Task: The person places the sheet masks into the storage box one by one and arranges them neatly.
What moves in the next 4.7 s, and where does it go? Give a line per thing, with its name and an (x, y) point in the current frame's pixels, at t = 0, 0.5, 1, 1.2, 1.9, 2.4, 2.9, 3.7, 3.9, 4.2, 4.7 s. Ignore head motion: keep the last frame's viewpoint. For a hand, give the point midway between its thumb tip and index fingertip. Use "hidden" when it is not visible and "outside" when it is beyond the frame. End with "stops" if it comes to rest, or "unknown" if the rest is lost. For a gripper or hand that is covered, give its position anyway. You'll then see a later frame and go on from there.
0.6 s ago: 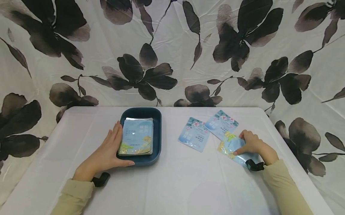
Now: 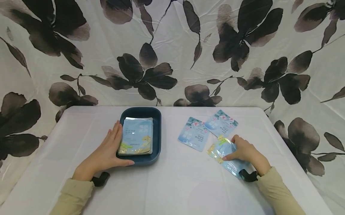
blue sheet mask packet with yellow-green print: (229, 157) (217, 163) (205, 167) (201, 168) (191, 153) (175, 137) (151, 129) (135, 134) stops
right hand: (222, 151) (210, 156) (199, 155) (195, 155) (187, 144) (176, 131) (158, 125) (138, 133) (137, 134) (135, 132) (144, 125)

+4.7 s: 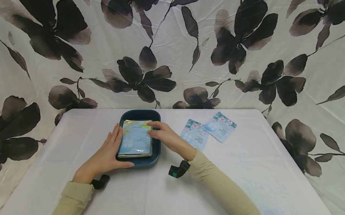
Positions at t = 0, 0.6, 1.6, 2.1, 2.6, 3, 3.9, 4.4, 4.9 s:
blue sheet mask packet with pink flowers: (220, 127) (220, 127) (220, 127) (219, 126) (219, 128) (218, 127) (220, 121) (221, 119) (208, 119)
right hand: (144, 127) (182, 111) (225, 118) (214, 123) (217, 123) (221, 122) (224, 114) (219, 111) (205, 112)

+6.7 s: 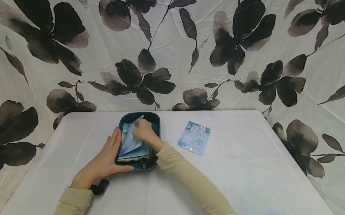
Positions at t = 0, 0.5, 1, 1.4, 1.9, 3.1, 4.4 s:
right hand: (132, 126) (134, 130) (135, 129) (138, 126) (154, 114) (197, 124) (193, 126)

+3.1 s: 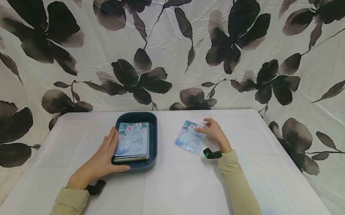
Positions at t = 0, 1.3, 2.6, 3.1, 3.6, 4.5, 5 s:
blue sheet mask packet with pink flowers: (191, 137) (190, 133) (186, 129) (180, 123) (160, 116) (130, 134) (130, 139)
right hand: (194, 123) (190, 126) (189, 122) (183, 118) (165, 109) (131, 125) (125, 136)

